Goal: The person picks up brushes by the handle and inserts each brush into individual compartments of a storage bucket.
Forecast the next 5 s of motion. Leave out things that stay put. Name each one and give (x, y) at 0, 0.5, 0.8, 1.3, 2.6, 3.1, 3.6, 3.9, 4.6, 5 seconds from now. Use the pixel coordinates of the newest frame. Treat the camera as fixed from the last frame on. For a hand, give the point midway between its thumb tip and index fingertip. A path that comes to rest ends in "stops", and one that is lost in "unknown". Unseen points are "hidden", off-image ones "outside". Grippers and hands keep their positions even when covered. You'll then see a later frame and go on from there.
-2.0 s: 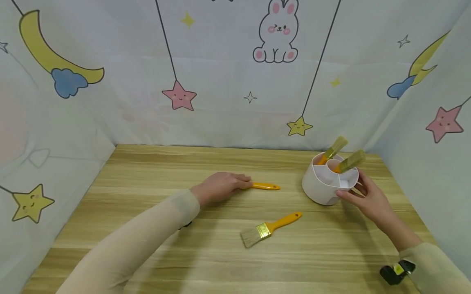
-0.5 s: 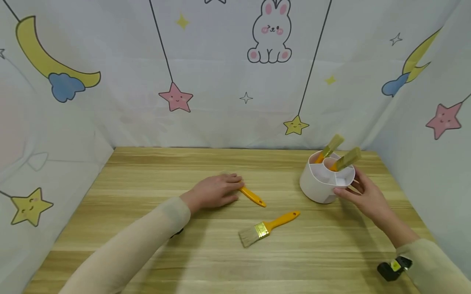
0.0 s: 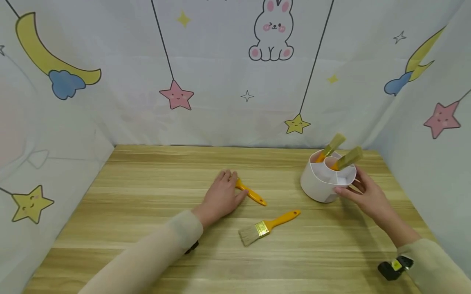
orange-handled paintbrush: (241, 186) (242, 190) (236, 190) (234, 190) (229, 188) (230, 186) (228, 185) stops
left hand: (238, 182) (240, 182) (238, 183) (237, 182) (228, 186) (226, 186) (223, 185) stops

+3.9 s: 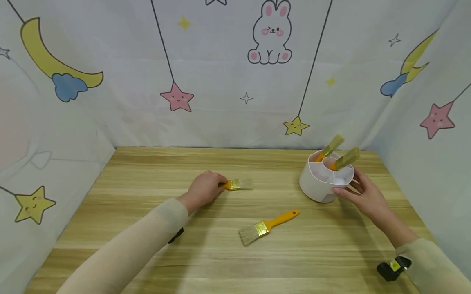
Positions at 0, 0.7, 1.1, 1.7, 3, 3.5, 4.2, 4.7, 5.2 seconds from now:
orange-handled paintbrush: (227, 185) (226, 186) (225, 185) (226, 181) (299, 151) (324, 144) (328, 141) (325, 150) (326, 156)
left hand: (223, 185) (221, 184) (221, 184) (221, 180) (291, 155) (317, 147) (323, 142) (321, 152) (323, 158)

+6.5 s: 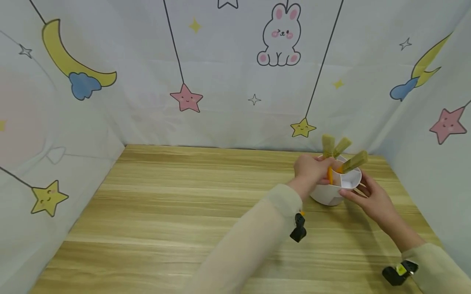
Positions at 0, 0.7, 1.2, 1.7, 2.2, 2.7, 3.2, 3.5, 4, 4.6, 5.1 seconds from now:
orange-handled paintbrush: (330, 163) (326, 170) (322, 169) (317, 158) stops
orange-handled paintbrush: (302, 214) (302, 214) (302, 214) (302, 214) (302, 214) (302, 214) (270, 223) (270, 223) (268, 223) (259, 217) (254, 214)
left hand: (325, 161) (318, 161) (311, 159) (298, 161) (279, 171) (275, 196) (273, 220) (272, 227) (266, 228) (259, 218) (253, 214)

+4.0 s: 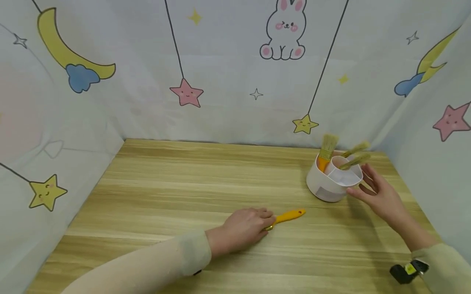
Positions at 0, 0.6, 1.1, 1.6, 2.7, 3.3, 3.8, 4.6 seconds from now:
orange-handled paintbrush: (274, 221) (267, 215) (261, 212) (261, 206) (261, 206) (258, 200) (259, 197) (262, 194)
left hand: (267, 224) (260, 214) (254, 210) (252, 205) (256, 205) (251, 200) (250, 197) (254, 193)

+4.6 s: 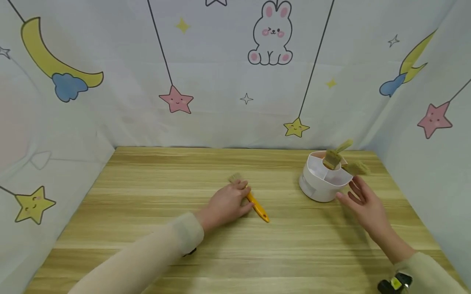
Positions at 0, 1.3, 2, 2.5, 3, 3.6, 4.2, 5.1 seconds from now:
orange-handled paintbrush: (250, 198) (249, 195) (249, 194) (247, 192) (246, 191) (243, 189) (243, 186) (253, 177)
left hand: (248, 196) (247, 192) (247, 190) (245, 190) (244, 186) (240, 188) (238, 186) (248, 177)
right hand: (341, 182) (340, 186) (338, 177) (334, 178) (336, 176) (334, 176) (332, 180) (331, 179)

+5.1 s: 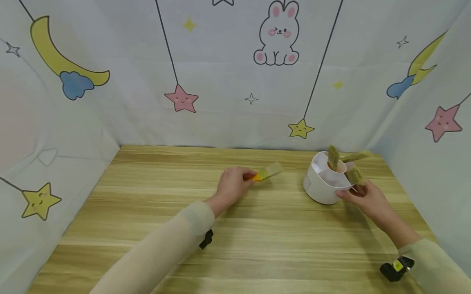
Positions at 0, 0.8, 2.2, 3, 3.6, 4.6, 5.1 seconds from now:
orange-handled paintbrush: (257, 177) (304, 164) (323, 146) (329, 148) (326, 153) (331, 162) (331, 162)
left hand: (252, 178) (297, 165) (319, 144) (325, 146) (321, 154) (327, 165) (329, 166)

